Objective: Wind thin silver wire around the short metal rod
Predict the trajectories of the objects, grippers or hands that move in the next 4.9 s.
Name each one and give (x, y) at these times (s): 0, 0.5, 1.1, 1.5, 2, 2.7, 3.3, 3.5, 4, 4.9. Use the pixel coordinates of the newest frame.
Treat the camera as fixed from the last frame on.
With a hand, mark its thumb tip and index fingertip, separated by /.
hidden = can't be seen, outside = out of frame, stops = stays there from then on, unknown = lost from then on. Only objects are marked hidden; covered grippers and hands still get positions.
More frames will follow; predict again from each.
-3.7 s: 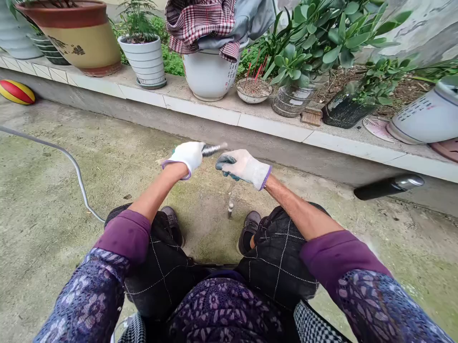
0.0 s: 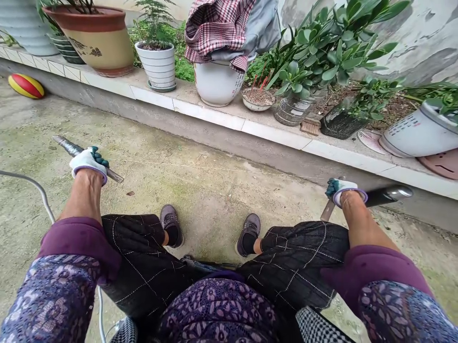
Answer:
short rod with thick coil of silver wire: (86, 158) (110, 140) (190, 133) (192, 137) (223, 176) (225, 176) (221, 179) (224, 160) (208, 147) (214, 158)
left hand: (100, 149)/(98, 152) (127, 138)/(123, 135) (207, 140)/(206, 138) (207, 143)/(207, 142) (222, 180)/(224, 180) (223, 179)/(225, 179) (217, 179)/(218, 180) (226, 168)/(227, 167) (208, 150)/(209, 149) (210, 157)/(211, 157)

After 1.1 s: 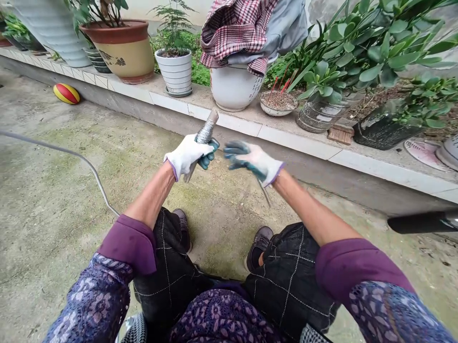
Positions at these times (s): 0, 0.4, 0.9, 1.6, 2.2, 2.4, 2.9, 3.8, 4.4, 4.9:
short rod with thick coil of silver wire: (202, 141) (203, 145) (235, 186) (237, 186) (232, 189) (237, 169) (220, 153) (226, 165) (231, 152) (241, 172)
left hand: (219, 148)/(218, 146) (219, 152)/(220, 149) (233, 190)/(235, 190) (235, 189)/(237, 189) (228, 188)/(230, 190) (239, 178)/(240, 177) (220, 157)/(221, 156) (222, 164)/(223, 164) (235, 160)/(237, 156) (238, 175)/(240, 174)
right hand: (233, 160)/(229, 148) (245, 168)/(240, 171) (251, 167)/(246, 169) (254, 169)/(251, 172) (245, 177)/(243, 181) (249, 168)/(250, 170) (244, 177)/(240, 179) (240, 176)/(240, 178) (246, 166)/(244, 168) (256, 164)/(255, 167)

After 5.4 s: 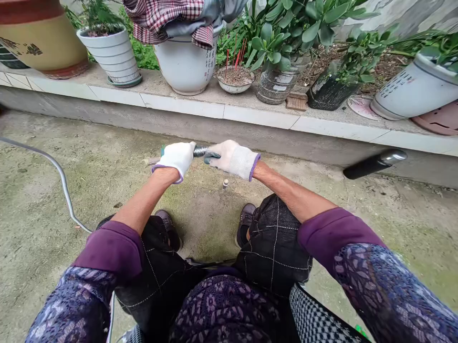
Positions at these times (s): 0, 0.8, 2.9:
short rod with thick coil of silver wire: (195, 152) (202, 144) (181, 132)
short metal rod with a few wire turns: (225, 184) (225, 184) (195, 171)
left hand: (191, 154)/(193, 152) (207, 155)/(208, 143) (196, 133)/(196, 125)
right hand: (210, 160)/(210, 163) (201, 151)/(213, 151) (192, 176)/(194, 174)

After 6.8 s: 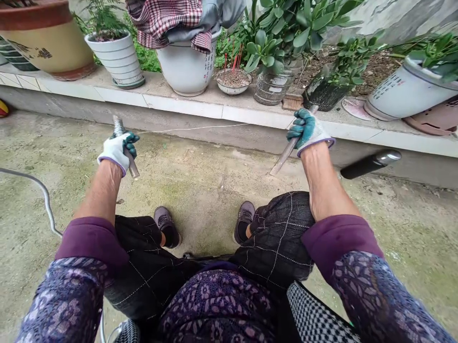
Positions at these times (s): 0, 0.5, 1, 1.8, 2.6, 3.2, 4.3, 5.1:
short rod with thick coil of silver wire: (125, 146) (128, 147) (135, 160) hidden (180, 153) stops
short metal rod with a few wire turns: (293, 141) (304, 154) (300, 157) (259, 155) (205, 150) (170, 167) (198, 181) (198, 179)
left hand: (131, 138)/(128, 134) (139, 134)/(133, 135) (147, 162)/(142, 156) unknown
right hand: (297, 113)/(301, 116) (305, 131)/(312, 132) (292, 132)/(302, 134) (243, 130)/(249, 132) (191, 143)/(197, 142) (184, 144)/(186, 145) (216, 158)/(214, 161) (213, 160)/(209, 162)

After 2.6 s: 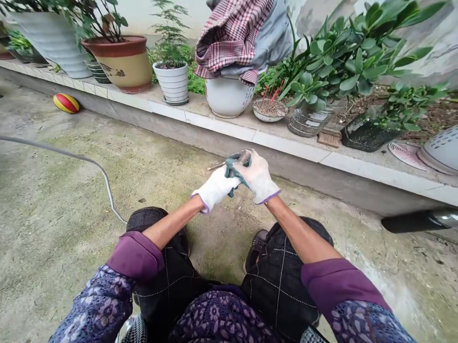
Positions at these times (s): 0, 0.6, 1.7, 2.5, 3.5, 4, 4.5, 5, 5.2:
short metal rod with a few wire turns: (239, 170) (211, 181) (225, 197) (224, 194) (229, 173) (223, 191) (214, 172) (229, 177) (221, 171)
left hand: (246, 180)/(241, 175) (224, 153)/(238, 174) (226, 201)/(228, 197) (224, 197)/(225, 195) (235, 180)/(236, 173) (227, 196)/(229, 193) (217, 177)/(217, 174) (232, 182)/(234, 178) (225, 175)/(226, 172)
right hand: (228, 161)/(233, 160) (225, 162)/(225, 162) (246, 178)/(244, 180) (245, 180)/(239, 181) (248, 186)/(244, 190) (245, 178)/(242, 180) (233, 191)/(232, 194) (248, 175)/(245, 178) (236, 187)/(235, 191)

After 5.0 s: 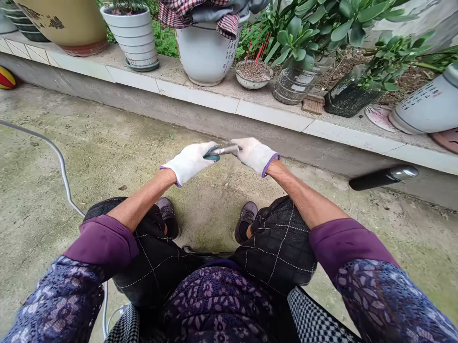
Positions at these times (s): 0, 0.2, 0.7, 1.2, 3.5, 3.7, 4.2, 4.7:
short metal rod with a few wire turns: (211, 153) (202, 148) (214, 156) (192, 157) (208, 159) (208, 150) (215, 163) (200, 165)
left hand: (215, 159)/(216, 155) (207, 152)/(208, 149) (217, 161)/(219, 157) (205, 163)/(207, 161) (210, 165)/(211, 150) (204, 157)/(200, 143) (221, 172)/(216, 172) (203, 166)/(200, 166)
right hand: (231, 150)/(228, 154) (219, 164)/(218, 169) (231, 145)/(228, 150) (220, 158)/(218, 160) (224, 146)/(221, 151) (236, 139)/(230, 143) (228, 155)/(229, 159) (228, 153)/(224, 156)

